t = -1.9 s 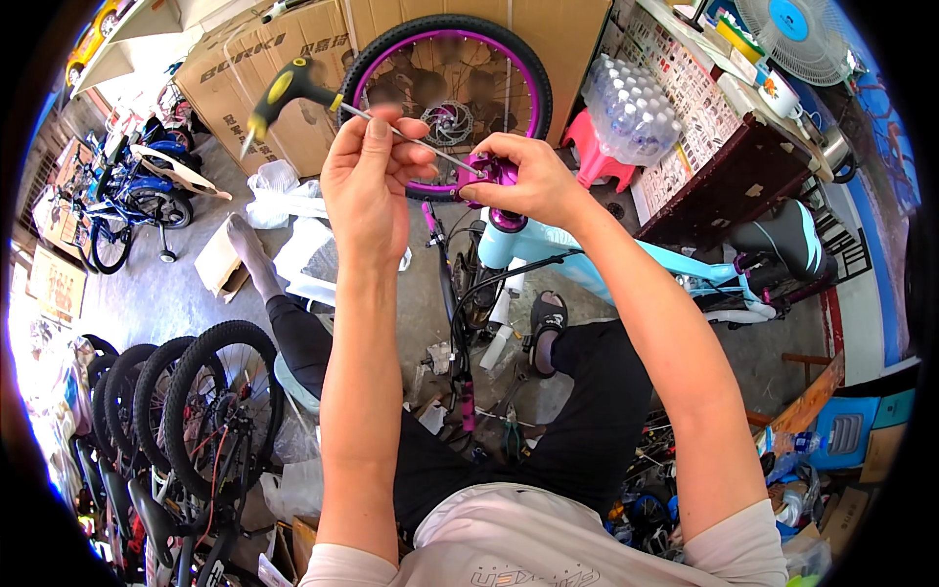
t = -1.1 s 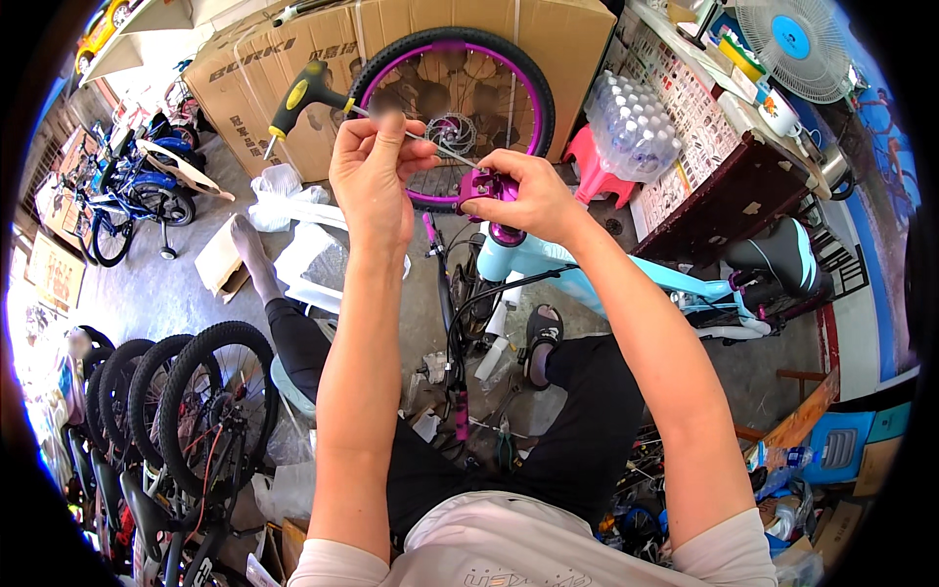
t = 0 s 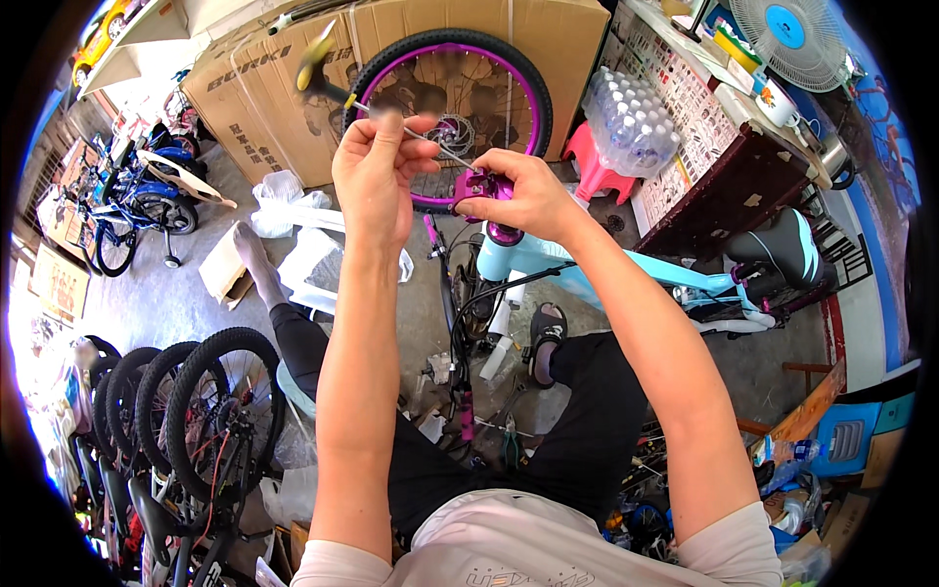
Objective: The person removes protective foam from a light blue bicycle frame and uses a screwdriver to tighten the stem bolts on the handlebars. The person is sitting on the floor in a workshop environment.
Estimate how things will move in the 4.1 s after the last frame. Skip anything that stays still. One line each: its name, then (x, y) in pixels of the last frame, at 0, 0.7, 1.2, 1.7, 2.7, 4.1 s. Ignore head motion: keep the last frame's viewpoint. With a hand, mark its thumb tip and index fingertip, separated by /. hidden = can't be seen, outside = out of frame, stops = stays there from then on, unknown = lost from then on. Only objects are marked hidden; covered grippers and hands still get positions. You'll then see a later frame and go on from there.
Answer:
black and yellow T-handle hex key: (355, 103) (353, 104) (333, 132) (339, 135) (328, 292) (356, 341)
purple stem faceplate: (464, 188) (465, 188) (466, 190) (467, 191) (479, 251) (420, 326)
left hand: (384, 117)/(400, 113) (386, 116)/(399, 109) (361, 142)/(371, 134) (372, 143)/(380, 142) (348, 305)/(352, 292) (364, 353)/(372, 349)
right hand: (461, 214)/(475, 181) (463, 213)/(477, 180) (466, 214)/(476, 183) (468, 213)/(476, 183) (474, 290)/(482, 229) (414, 335)/(423, 321)

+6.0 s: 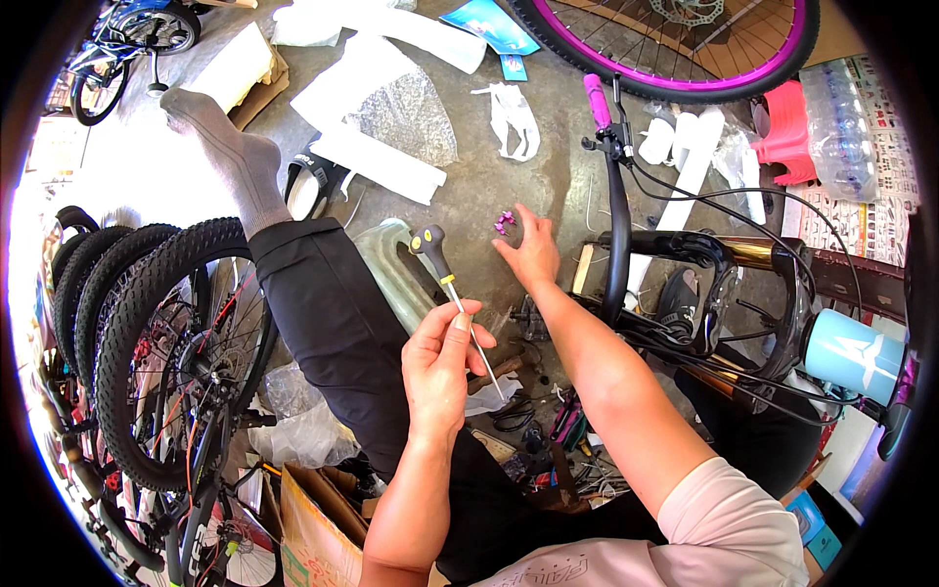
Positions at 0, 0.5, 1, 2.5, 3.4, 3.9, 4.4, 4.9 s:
black and yellow T-handle hex key: hidden (443, 283) (457, 285) (502, 287) stops
purple stem faceplate: (505, 222) (488, 220) (479, 226) (557, 272) (553, 288) (541, 298) stops
right hand: (500, 240)/(517, 215) (485, 235)/(491, 198) (468, 232)/(482, 205) (576, 263)/(545, 253) (550, 294)/(532, 281) (528, 303)/(511, 295) (526, 308)/(508, 301) (533, 311)/(509, 301)

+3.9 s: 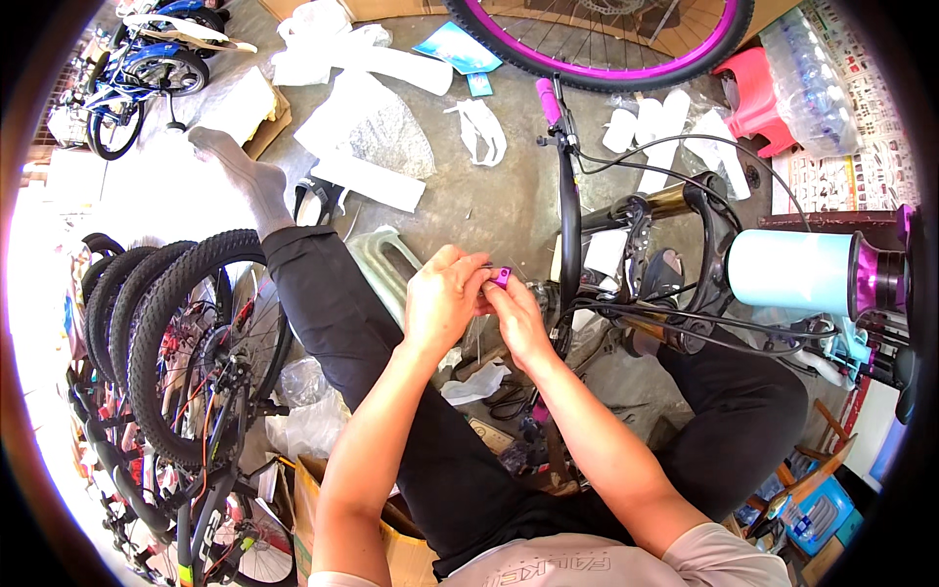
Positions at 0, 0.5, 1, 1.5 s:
left hand: (483, 273)/(482, 260) (483, 277)/(478, 261) (455, 224)/(445, 219) (460, 222)/(453, 225)

